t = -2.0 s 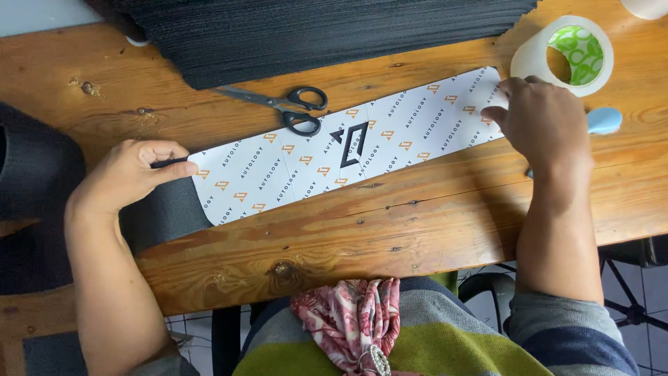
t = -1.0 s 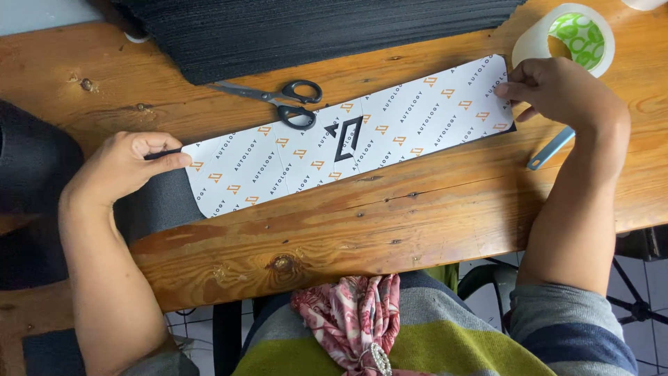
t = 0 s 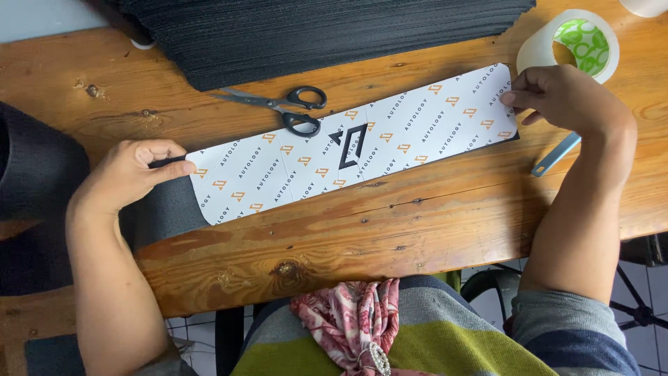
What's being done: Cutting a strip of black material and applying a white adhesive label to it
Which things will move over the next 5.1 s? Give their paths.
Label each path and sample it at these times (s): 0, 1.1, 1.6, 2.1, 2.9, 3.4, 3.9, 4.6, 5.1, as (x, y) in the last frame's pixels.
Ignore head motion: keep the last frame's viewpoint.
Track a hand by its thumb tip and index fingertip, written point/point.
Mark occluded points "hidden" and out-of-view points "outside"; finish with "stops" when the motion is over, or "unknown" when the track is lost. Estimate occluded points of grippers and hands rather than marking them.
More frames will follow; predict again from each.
right hand: (507, 100)/(513, 109) (515, 104)/(518, 111) (513, 106)/(517, 113) (518, 91)/(511, 91) (512, 91)/(515, 96) (509, 90)/(514, 101) (512, 92)/(514, 103) (513, 96)/(515, 102) (509, 99)/(514, 105)

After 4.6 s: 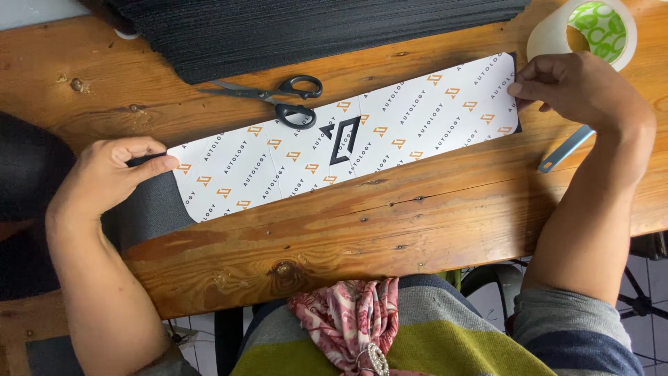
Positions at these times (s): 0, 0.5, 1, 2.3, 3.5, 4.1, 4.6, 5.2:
white printed Autology label: (344, 140) (343, 142) (349, 141) (445, 113) (447, 116) (457, 115) (451, 118) (436, 126)
long black material strip: (155, 209) (156, 209) (160, 208) (257, 186) (261, 189) (269, 187) (267, 190) (256, 197)
left hand: (174, 162)/(172, 165) (175, 162)/(174, 164) (181, 162)/(179, 166) (274, 146)/(270, 135) (277, 149)/(276, 142) (289, 149)/(283, 143) stops
right hand: (517, 90)/(518, 97) (513, 94)/(517, 100) (513, 91)/(522, 96) (601, 53)/(612, 48) (604, 55)/(613, 52) (614, 56)/(623, 52) (606, 59)/(619, 51) (614, 59)/(621, 54)

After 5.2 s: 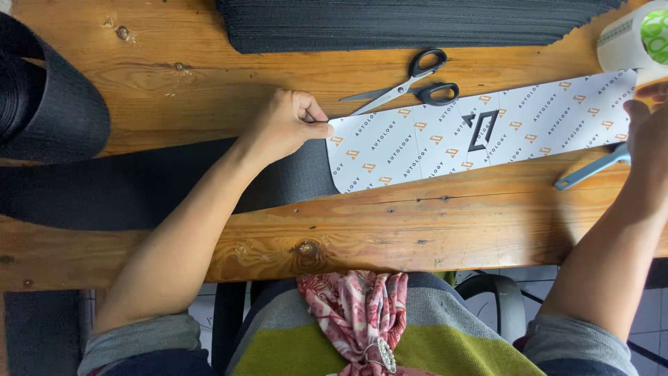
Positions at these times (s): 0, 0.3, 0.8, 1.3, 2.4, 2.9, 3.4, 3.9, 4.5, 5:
white printed Autology label: (483, 131) (484, 130) (483, 132) (485, 132) (487, 128) (485, 131) (470, 129) (465, 129) stops
long black material strip: (291, 174) (292, 174) (288, 175) (291, 176) (291, 176) (287, 175) (273, 173) stops
black-handled scissors: (406, 89) (406, 89) (404, 88) (470, 96) (653, 66) (411, 85) (399, 87) stops
left hand: (331, 132)/(325, 128) (330, 131)/(326, 126) (330, 132)/(324, 126) (331, 132)/(325, 128) (330, 133)/(325, 129) (324, 133)/(320, 129) (311, 131)/(306, 128) stops
right hand: (630, 99)/(637, 96) (513, 70)/(509, 65) (438, 86)/(425, 63) (488, 126)/(496, 86) (626, 107)/(641, 82) (441, 99)/(427, 82) (620, 77)/(621, 80) (612, 86)/(613, 93) (607, 87)/(611, 93) (604, 90)/(619, 93)

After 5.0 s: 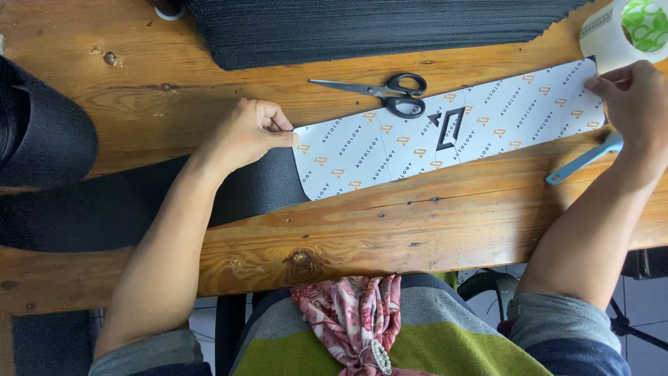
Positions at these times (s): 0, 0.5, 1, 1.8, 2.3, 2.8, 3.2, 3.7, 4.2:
white printed Autology label: (450, 128) (451, 128) (451, 130) (453, 127) (489, 108) (500, 104) (498, 102) (492, 106) (490, 105)
long black material strip: (262, 185) (263, 186) (264, 187) (266, 186) (308, 175) (321, 172) stops
black-handled scissors: (378, 92) (378, 92) (378, 92) (378, 92) (378, 92) (378, 92) (420, 75) (422, 75) (441, 80)
clear tape roll with green core: (628, 32) (629, 31) (614, 68) (570, 96) (607, 69) (603, 64) stops
left hand: (295, 140)/(290, 138) (297, 140)/(291, 139) (298, 142)/(292, 142) (300, 142)/(294, 140) (343, 128)/(336, 129) (354, 122)/(348, 123) stops
right hand: (589, 80)/(605, 82) (630, 59)/(641, 44) (616, 115)/(624, 96) (567, 130)/(577, 119) (603, 101)/(611, 88) unknown

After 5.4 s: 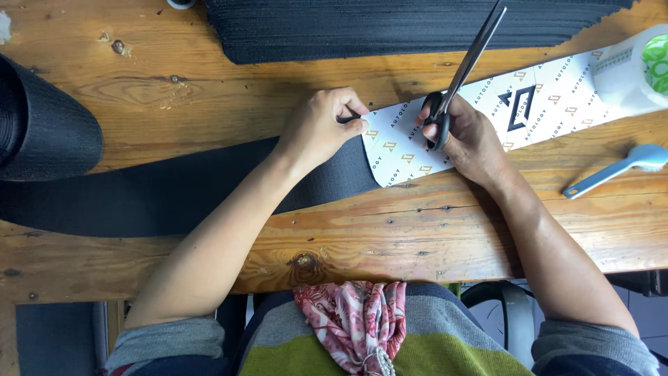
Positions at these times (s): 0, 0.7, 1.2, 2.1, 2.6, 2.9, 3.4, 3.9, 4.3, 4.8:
white printed Autology label: (520, 108) (521, 108) (521, 107) (514, 103) (508, 106) (509, 108) (505, 111) (505, 108) (501, 107) (493, 105)
black-handled scissors: (451, 93) (454, 111) (432, 107) (427, 101) (423, 125) (402, 134) (406, 158) (408, 224) (403, 231) (385, 210)
left hand: (360, 123)/(366, 114) (364, 125)/(366, 116) (369, 130)/(358, 120) (369, 128)/(356, 128) stops
right hand: (419, 129)/(420, 115) (415, 145)/(413, 127) (408, 142)/(406, 133) (408, 142)/(407, 132) (416, 159)/(401, 147) (402, 159)/(391, 157) (420, 187)/(409, 190) (440, 252)/(434, 274) (430, 257)/(433, 289) (411, 230)/(396, 258)

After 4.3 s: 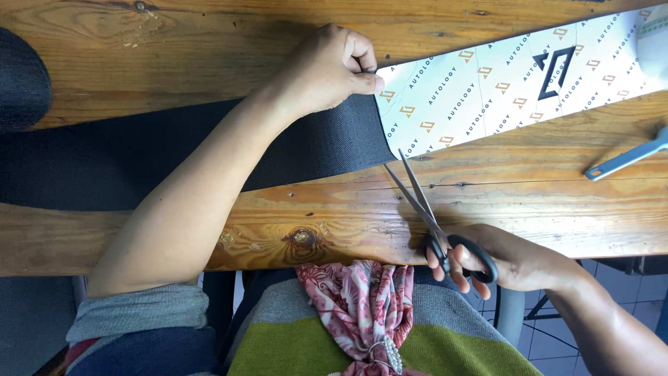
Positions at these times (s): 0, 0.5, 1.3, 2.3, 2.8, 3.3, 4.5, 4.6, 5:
white printed Autology label: (554, 73) (548, 71) (541, 72) stops
black-handled scissors: (434, 225) (415, 200) (409, 195) (409, 189) (409, 189) (410, 191) (410, 195) (411, 195) (409, 190)
right hand: (456, 251)/(449, 281) (434, 218)/(406, 244) (427, 210)/(400, 235) (430, 206)/(400, 233) (428, 206)/(401, 234) (426, 208)/(402, 236) (423, 212)/(406, 241) (424, 211)/(407, 241) (424, 207)/(402, 236)

